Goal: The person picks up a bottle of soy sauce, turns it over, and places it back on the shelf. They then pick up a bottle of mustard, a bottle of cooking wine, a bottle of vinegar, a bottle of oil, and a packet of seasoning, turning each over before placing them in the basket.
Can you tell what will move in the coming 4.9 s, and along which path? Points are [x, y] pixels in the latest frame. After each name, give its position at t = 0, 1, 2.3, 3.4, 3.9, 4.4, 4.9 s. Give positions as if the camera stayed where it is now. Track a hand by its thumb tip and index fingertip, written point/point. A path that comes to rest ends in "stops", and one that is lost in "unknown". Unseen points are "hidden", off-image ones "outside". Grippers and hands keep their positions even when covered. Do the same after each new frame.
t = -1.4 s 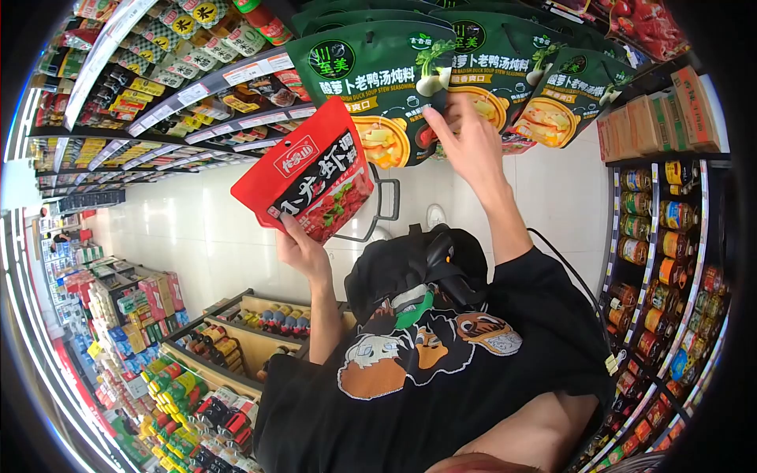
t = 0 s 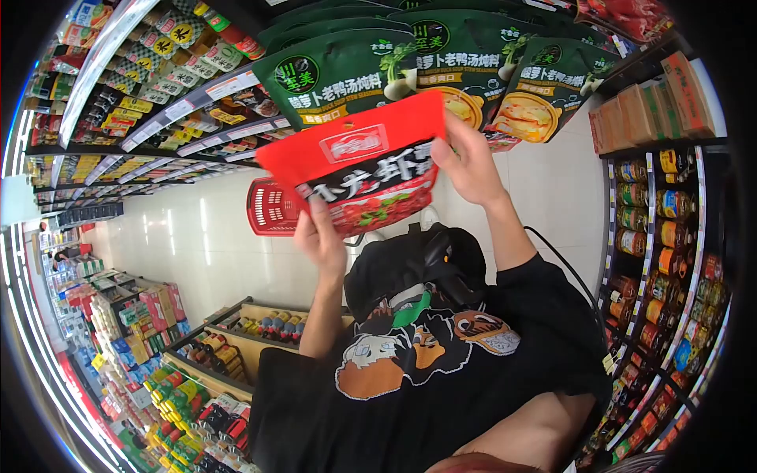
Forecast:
red crayfish seasoning packet: [361, 169] [461, 97] [460, 94] [458, 96] [457, 87] [462, 85] [462, 90]
green duck soup seasoning packet: [341, 83] [341, 83] [341, 83] [341, 83] [335, 102] [343, 95] [343, 105]
left hand: [314, 202]/[326, 194] [412, 103]/[422, 103] [424, 116]/[429, 109] [335, 181]/[339, 172] [321, 82]/[333, 62] [332, 60]/[343, 43] [332, 111]/[333, 85]
right hand: [426, 139]/[418, 113] [535, 103]/[538, 91] [473, 77]/[459, 58] [479, 114]/[469, 99] [485, 54]/[463, 35] [481, 43]/[463, 24] [486, 73]/[467, 55]

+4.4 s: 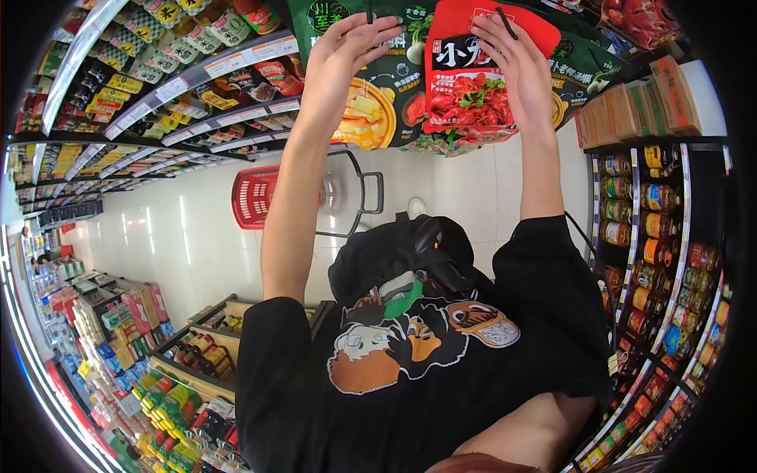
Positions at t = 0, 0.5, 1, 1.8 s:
left hand: [366, 30]/[373, 17] [366, 80]/[362, 57] [353, 206]/[360, 202] [317, 241]/[322, 239]
right hand: [508, 33]/[490, 14] [513, 60]/[494, 43] [391, 183]/[383, 186] [369, 203]/[376, 202]

